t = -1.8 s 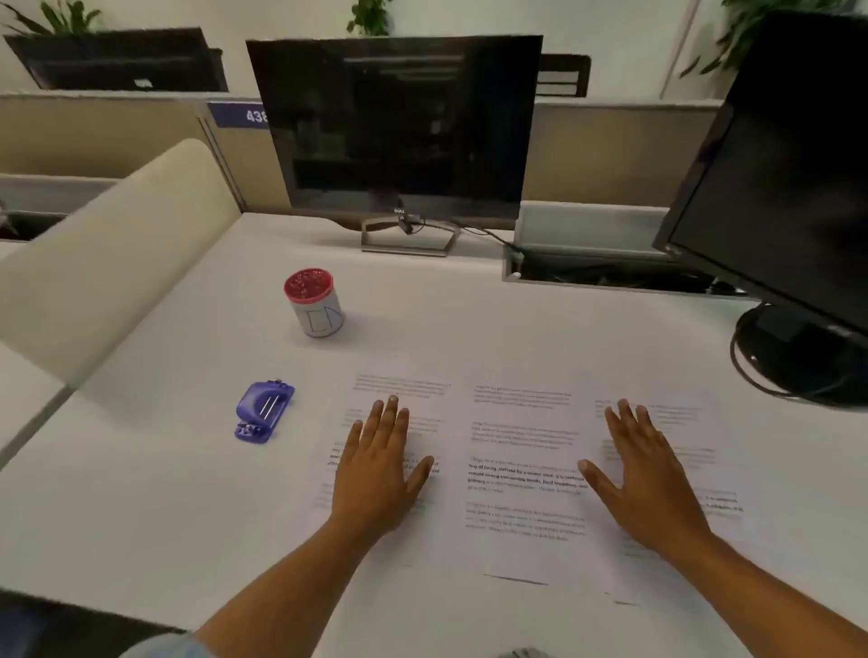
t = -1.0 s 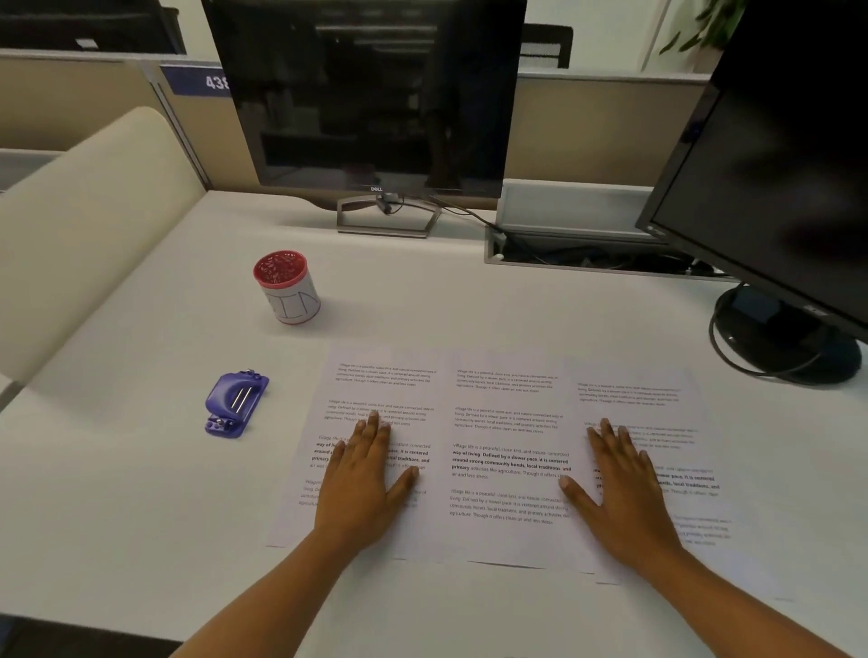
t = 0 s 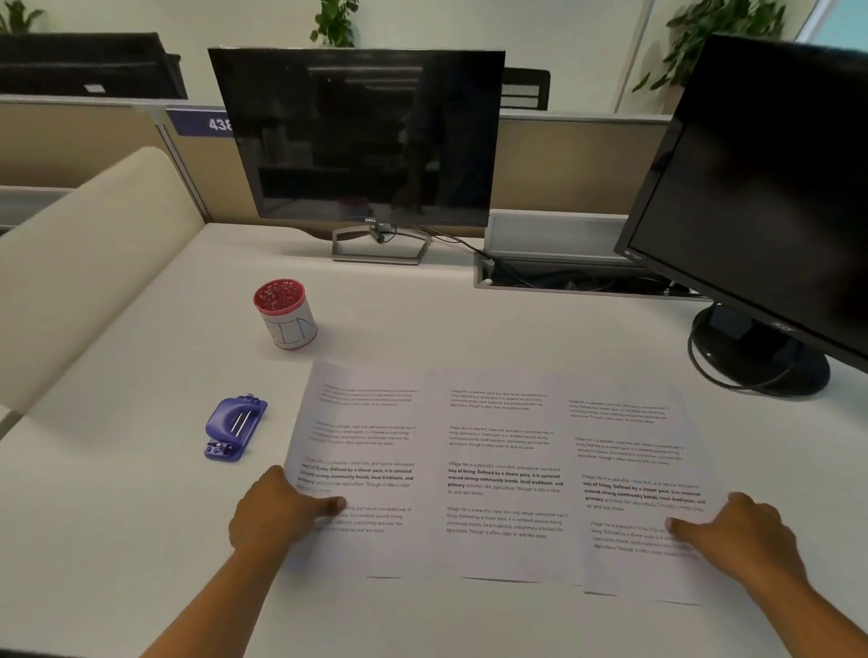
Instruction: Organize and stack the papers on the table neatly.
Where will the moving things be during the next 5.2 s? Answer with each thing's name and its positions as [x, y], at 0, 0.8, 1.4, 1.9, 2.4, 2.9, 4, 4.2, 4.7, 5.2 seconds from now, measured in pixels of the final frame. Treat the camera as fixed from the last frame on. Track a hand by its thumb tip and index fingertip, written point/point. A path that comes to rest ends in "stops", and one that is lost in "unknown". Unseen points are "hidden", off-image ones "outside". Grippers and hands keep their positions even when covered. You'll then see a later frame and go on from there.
printed paper sheet: [358, 465] [332, 431] [418, 414] [445, 452] [486, 509] [498, 514] [486, 525] [480, 536] hidden hidden
printed paper sheet: [502, 469] [502, 469] [502, 469] [502, 469] [502, 469] [487, 432] [452, 449] [451, 468] [457, 406] hidden
printed paper sheet: [640, 486] [652, 482] [654, 402] [543, 433] [586, 440] [609, 445] [593, 447] [588, 452] [569, 436] [562, 441]
left hand: [344, 499]/[298, 487] [281, 455]/[281, 449] [365, 446]/[369, 443] [485, 465]/[493, 469] [470, 467]/[433, 462] [481, 489]/[438, 464] [410, 459]/[404, 467] [421, 471]/[424, 471] [477, 461]/[473, 460] [461, 416]/[488, 418]
right hand: [661, 522]/[717, 525] [685, 516]/[707, 520] [723, 441]/[717, 446] [617, 450]/[605, 446] [649, 469]/[639, 454] [676, 478]/[666, 460] [658, 480]/[649, 463] [652, 481]/[643, 462] [641, 462]/[623, 444] [634, 461]/[621, 443]

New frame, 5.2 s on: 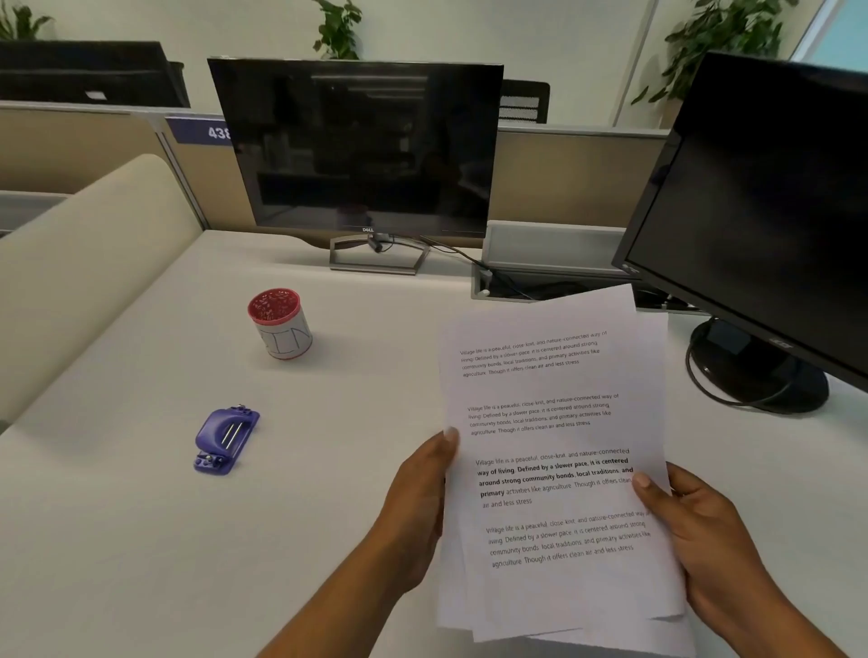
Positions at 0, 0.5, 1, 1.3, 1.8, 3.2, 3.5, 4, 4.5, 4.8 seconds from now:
printed paper sheet: [556, 461] [542, 499] [527, 472] [527, 371] [530, 365] [486, 394] [521, 384] [524, 391] [529, 412] [531, 424]
left hand: [455, 434]/[482, 435] [478, 478]/[488, 452] [464, 444]/[473, 431] [463, 390]/[469, 372] [475, 367]/[483, 343] [424, 380]/[407, 362] [359, 378]/[387, 364] [429, 412]/[433, 397] [433, 407]/[437, 390] [440, 414]/[448, 403]
right hand: [631, 482]/[617, 462] [598, 501]/[586, 480] [570, 457]/[562, 434] [585, 384]/[581, 361] [580, 365]/[584, 334] [554, 441]/[544, 416] [607, 419]/[601, 391] [607, 423]/[605, 404] [614, 420]/[607, 399] [598, 440]/[612, 405]

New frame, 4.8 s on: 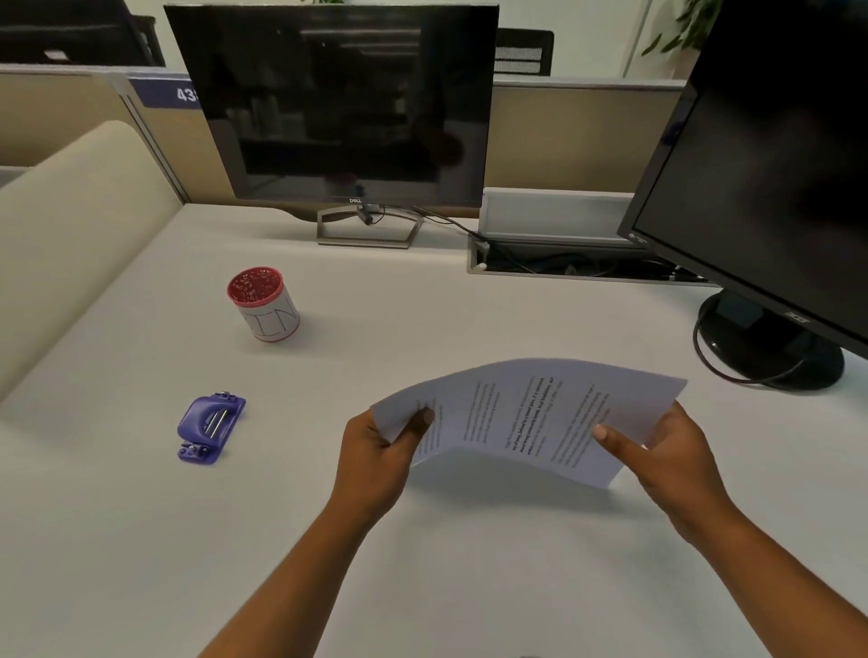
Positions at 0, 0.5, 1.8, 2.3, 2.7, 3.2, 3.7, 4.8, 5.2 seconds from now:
printed paper sheet: [526, 414] [518, 396] [532, 416] [527, 414] [465, 372] [491, 401] [532, 392] [523, 425] [474, 418]
left hand: [428, 405]/[436, 393] [431, 424]/[425, 406] [473, 413]/[466, 385] [463, 408]/[467, 383] [426, 381]/[411, 359] [428, 402]/[407, 373] [421, 393]/[414, 368] [426, 435]/[435, 423] [417, 458]/[408, 446]
right hand: [598, 430]/[614, 391] [591, 444]/[572, 428] [593, 411]/[594, 390] [568, 431]/[575, 394] [590, 449]/[622, 407] [593, 452]/[580, 421] [655, 414]/[643, 389] [601, 465]/[622, 426] [578, 466]/[612, 427]

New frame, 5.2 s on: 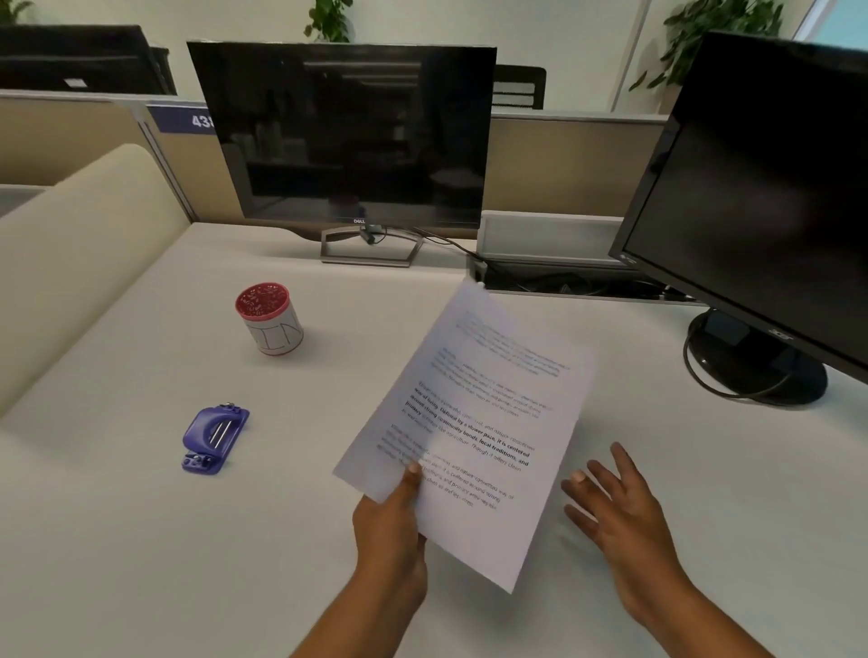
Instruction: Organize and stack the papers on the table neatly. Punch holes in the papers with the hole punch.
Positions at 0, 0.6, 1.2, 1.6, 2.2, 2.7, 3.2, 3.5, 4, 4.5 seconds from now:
printed paper sheet: [475, 427] [494, 464] [504, 447] [499, 441] [499, 443] [533, 443] [531, 432] [524, 430] [522, 429] [519, 434]
purple hole punch: [214, 437] [214, 437] [214, 437] [218, 437] [229, 426] [388, 452] [415, 445] stops
left hand: [419, 466]/[410, 454] [464, 518]/[447, 498] [194, 407]/[193, 409] [218, 410]/[201, 426] [244, 408]/[230, 423] [383, 427]/[392, 440] [412, 416]/[424, 424] [406, 416]/[419, 424] [414, 416]/[426, 419] [415, 423]/[422, 421]
right hand: [575, 473]/[607, 437] [533, 465]/[540, 414] [542, 450]/[538, 391] [532, 434]/[531, 385] [535, 439]/[533, 388] [577, 445]/[575, 380] [573, 435]/[568, 368] [563, 435]/[556, 367] [560, 431]/[553, 368] [551, 437]/[546, 373]

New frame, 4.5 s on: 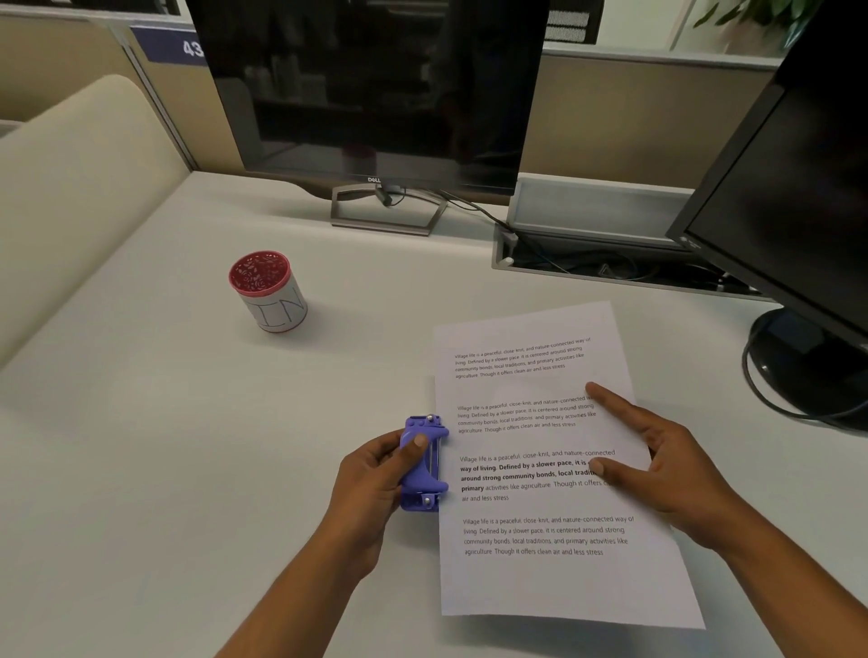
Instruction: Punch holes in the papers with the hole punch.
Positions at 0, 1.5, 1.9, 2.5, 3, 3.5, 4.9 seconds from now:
printed paper sheet: [547, 459] [541, 457] [539, 458] [538, 459] [542, 457] [545, 464] [586, 466]
purple hole punch: [423, 463] [423, 454] [427, 454] [432, 461] [431, 453] [429, 455] [227, 414]
left hand: [426, 440]/[433, 432] [420, 430]/[428, 424] [424, 430]/[432, 426] [432, 445]/[427, 433] [434, 439]/[430, 426] [433, 434]/[430, 427] [225, 386]/[216, 391]
right hand: [586, 466]/[587, 389] [585, 465]/[582, 385] [581, 469]/[581, 389] [572, 467]/[574, 389] [581, 466]/[583, 387] [588, 470]/[591, 388] [649, 500]/[656, 411]

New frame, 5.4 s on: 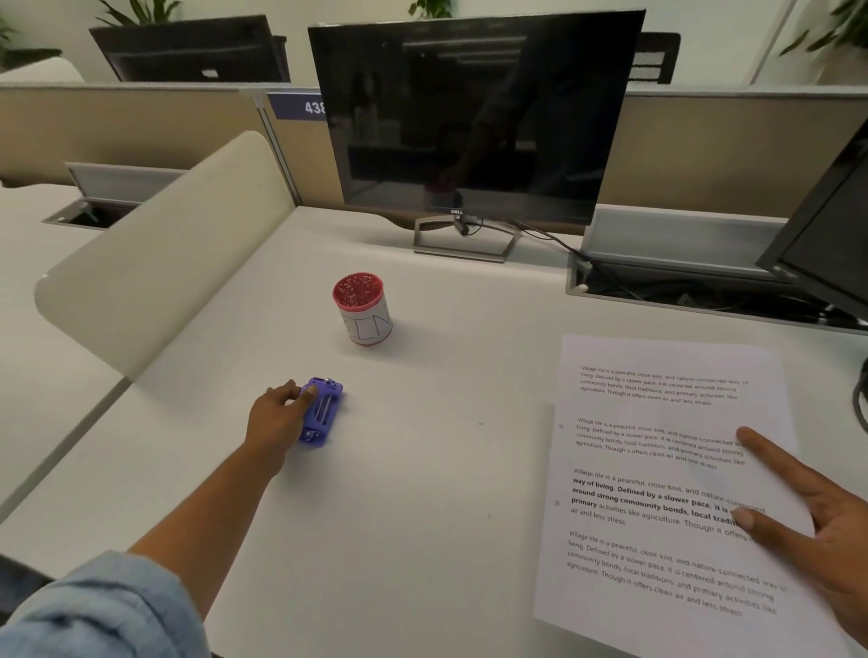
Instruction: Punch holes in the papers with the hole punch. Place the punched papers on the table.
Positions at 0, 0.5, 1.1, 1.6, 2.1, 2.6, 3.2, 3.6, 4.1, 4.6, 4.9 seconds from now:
printed paper sheet: [674, 488] [680, 491] [701, 525] [689, 495] [716, 478] [744, 453] [774, 425] [767, 418] [768, 412] [755, 400] [754, 400]
left hand: [313, 385]/[311, 395] [321, 389]/[297, 390] [554, 450]/[543, 446] [581, 451]/[598, 444] [575, 450]/[590, 434] [621, 397]/[647, 385] [677, 388]/[685, 390] [686, 383]/[681, 385] [728, 442]/[708, 419] [736, 454]/[702, 410] [738, 451]/[703, 405]
right hand: [731, 526]/[748, 440] [753, 537]/[762, 447] [770, 558]/[782, 461] [785, 542]/[787, 513] [786, 510]/[800, 520] [866, 469]/[858, 449] outside [847, 411]/[850, 406] [837, 427]/[841, 411] [801, 441]/[811, 416] [801, 440]/[810, 416]

